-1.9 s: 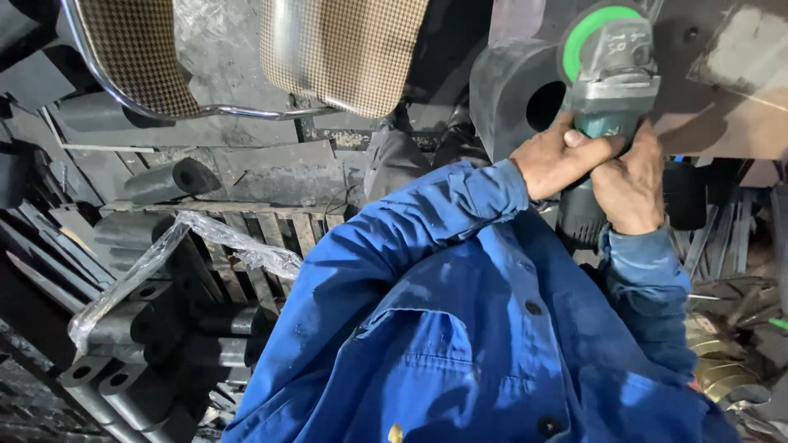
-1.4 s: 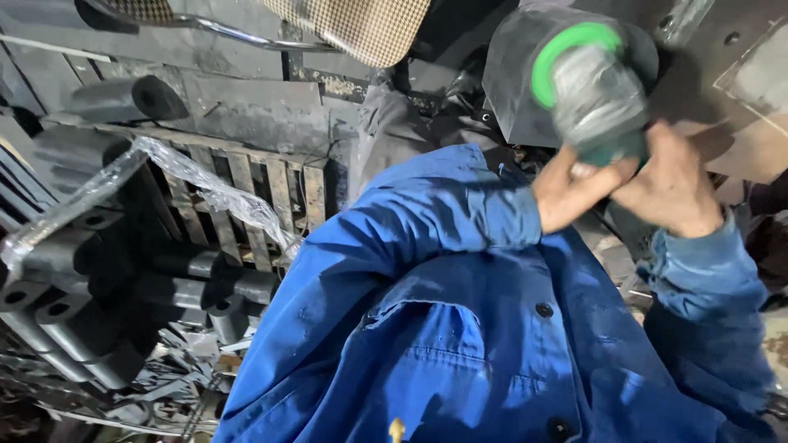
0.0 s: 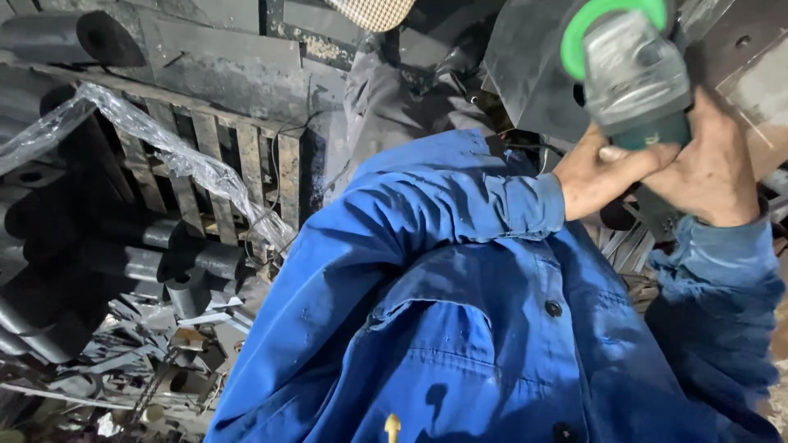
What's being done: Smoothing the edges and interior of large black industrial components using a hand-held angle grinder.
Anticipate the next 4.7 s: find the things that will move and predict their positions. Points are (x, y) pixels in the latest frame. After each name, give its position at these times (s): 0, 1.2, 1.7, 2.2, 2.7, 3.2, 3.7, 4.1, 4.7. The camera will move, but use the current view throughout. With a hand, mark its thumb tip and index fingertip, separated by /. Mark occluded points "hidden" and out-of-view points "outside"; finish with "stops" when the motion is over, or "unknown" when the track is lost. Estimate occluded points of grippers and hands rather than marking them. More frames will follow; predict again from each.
angle grinder with green disc: (640, 108) (645, 132) (615, 171) (597, 189) (631, 196) (643, 200) (628, 195) (608, 190) (608, 202)
left hand: (664, 157)/(643, 114) (661, 182)/(647, 146) (614, 219)/(623, 183) (597, 233)/(605, 201) (631, 226)/(610, 208) (634, 221)/(604, 193) (608, 225)/(614, 210) (600, 219)/(591, 194) (602, 235)/(572, 221)
right hand: (610, 153)/(653, 93) (612, 174)/(660, 119) (589, 201)/(630, 170) (568, 211)/(594, 204) (598, 212)/(623, 204) (611, 206)/(629, 213) (604, 215)/(616, 197) (580, 205)/(607, 194) (576, 218)/(590, 209)

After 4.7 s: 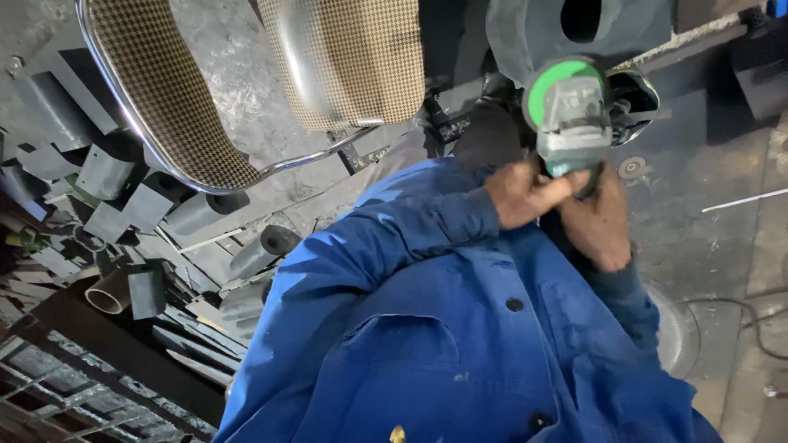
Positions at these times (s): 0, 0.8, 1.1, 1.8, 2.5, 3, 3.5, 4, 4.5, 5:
angle grinder with green disc: (574, 148) (573, 135) (568, 150) (583, 145) (663, 171) (671, 155) (617, 56) (585, 44) (564, 47) (539, 62)
large black D-shaped block with bore: (573, 25) (573, 25) (573, 25) (573, 25) (505, 58) (514, 46) (510, 20) stops
left hand: (578, 184)/(566, 179) (582, 169)/(561, 154) (569, 183)/(572, 168) (560, 197)/(586, 180) (506, 37)/outside (499, 58)/(453, 42) (532, 114)/(523, 115) (594, 60)/(596, 61) (578, 65)/(580, 66) (548, 74)/(565, 55)
right hand: (546, 182)/(566, 162) (551, 174)/(571, 150) (550, 181)/(568, 155) (573, 178)/(588, 154) (627, 192)/(648, 167) (633, 176)/(654, 152) (579, 88)/(619, 44) (569, 90)/(592, 50) (567, 99)/(583, 62) (557, 111)/(574, 57)

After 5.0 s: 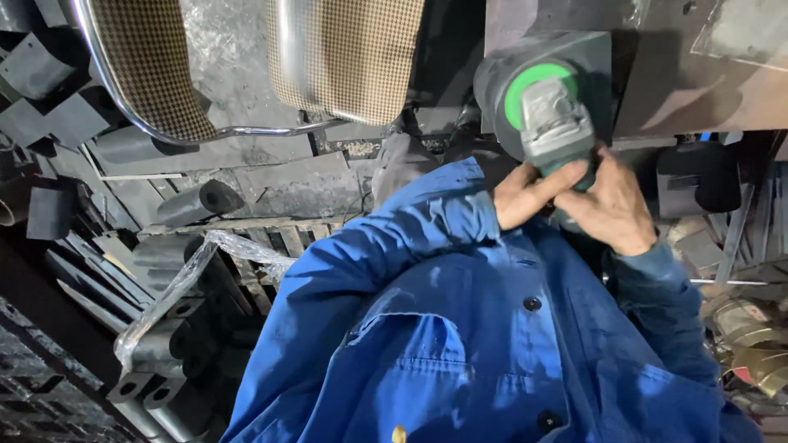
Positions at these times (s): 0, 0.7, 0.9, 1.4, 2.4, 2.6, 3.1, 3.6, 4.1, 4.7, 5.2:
angle grinder with green disc: (559, 148) (593, 124) (545, 141) (576, 134) (567, 138) (584, 129) (601, 138) (598, 147) (579, 157) (593, 147) (601, 147)
left hand: (575, 170)/(579, 149) (605, 151)/(581, 158) (564, 165)/(567, 138) (592, 159)/(588, 146) (583, 164)/(585, 161) (596, 154)/(591, 142) (611, 167)/(591, 173) (606, 174)/(594, 161) (598, 179)/(590, 163) (607, 173)/(589, 163) (615, 174)/(600, 166)
right hand: (560, 192)/(584, 151) (577, 167)/(597, 142) (552, 188)/(562, 143) (566, 178)/(587, 143) (560, 187)/(579, 146) (570, 179)/(587, 161) (576, 177)/(591, 153) (576, 180)/(597, 146) (565, 194)/(578, 160) (576, 184)/(597, 150) (578, 182)/(598, 153)

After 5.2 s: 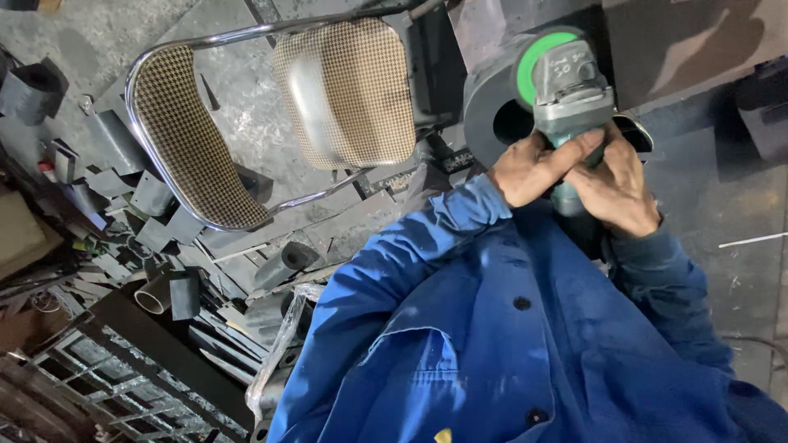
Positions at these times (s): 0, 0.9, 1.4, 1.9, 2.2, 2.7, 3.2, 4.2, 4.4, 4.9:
angle grinder with green disc: (573, 118) (578, 114) (582, 128) (572, 155) (558, 125) (570, 134) (560, 156) (566, 170) (560, 133) (565, 144)
left hand: (587, 143)/(584, 135) (590, 137)/(589, 129) (590, 153)/(582, 152) (576, 182)/(572, 165) (572, 148)/(566, 147) (580, 164)/(588, 149) (573, 174)/(583, 159) (578, 195)/(588, 179) (575, 160)/(580, 150) (577, 175)/(580, 162)
right hand: (558, 158)/(575, 124) (563, 156)/(584, 114) (567, 168)/(583, 137) (561, 192)/(570, 164) (547, 169)/(547, 146) (558, 176)/(574, 143) (547, 205)/(555, 171) (553, 206)/(583, 164) (545, 171)/(567, 129) (560, 193)/(548, 177)

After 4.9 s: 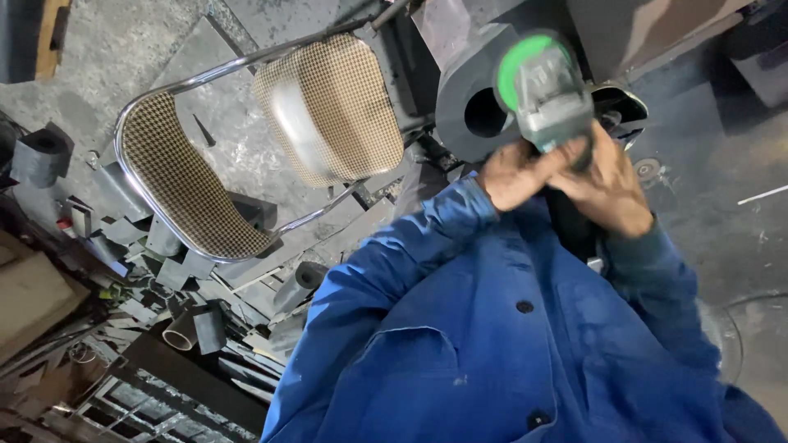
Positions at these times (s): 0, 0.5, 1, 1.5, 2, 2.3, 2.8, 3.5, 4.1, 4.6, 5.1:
angle grinder with green disc: (555, 123) (555, 117) (542, 104) (544, 117) (567, 162) (547, 119) (569, 105) (521, 136) (546, 116) (541, 101) (517, 106)
left hand: (571, 152)/(574, 140) (570, 143)/(573, 135) (560, 139)/(557, 127) (561, 142)/(564, 128) (580, 188)/(576, 181) (564, 142)/(563, 129) (578, 136)/(581, 119) (541, 158)/(551, 136) (563, 140)/(567, 127) (553, 132)/(554, 121) (534, 128)/(534, 120)
right hand: (558, 173)/(543, 159) (550, 161)/(559, 124) (531, 154)/(550, 115) (534, 161)/(547, 122) (565, 201)/(586, 179) (530, 167)/(547, 124) (551, 157)/(581, 122) (530, 173)/(543, 124) (543, 167)/(555, 127) (534, 145)/(555, 110) (530, 145)/(550, 106)

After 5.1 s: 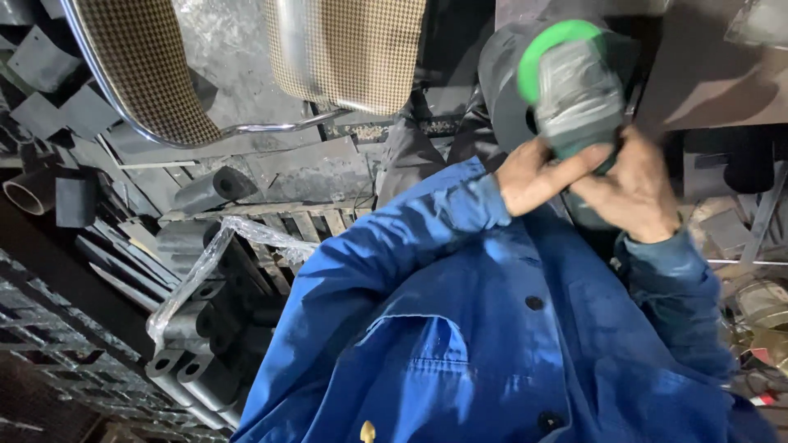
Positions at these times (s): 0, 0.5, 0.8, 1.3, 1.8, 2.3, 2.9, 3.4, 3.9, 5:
angle grinder with green disc: (580, 122) (561, 137) (600, 122) (570, 147) (564, 154) (577, 140) (580, 152) (570, 161) (560, 162) (603, 163)
left hand: (600, 157)/(585, 143) (588, 163)/(589, 141) (607, 160)/(605, 141) (597, 179)/(594, 159) (593, 178)/(593, 154) (592, 174)/(588, 151) (591, 193)/(589, 171) (592, 197)/(588, 176) (590, 192)/(588, 168) (601, 198)/(598, 177)
right hand: (573, 167)/(606, 134) (564, 177)/(592, 131) (583, 162)/(600, 138) (568, 185)/(593, 151) (560, 205)/(577, 151) (559, 200)/(573, 149) (573, 195)/(580, 155) (571, 200)/(584, 155) (552, 205)/(569, 165) (576, 204)/(598, 180)

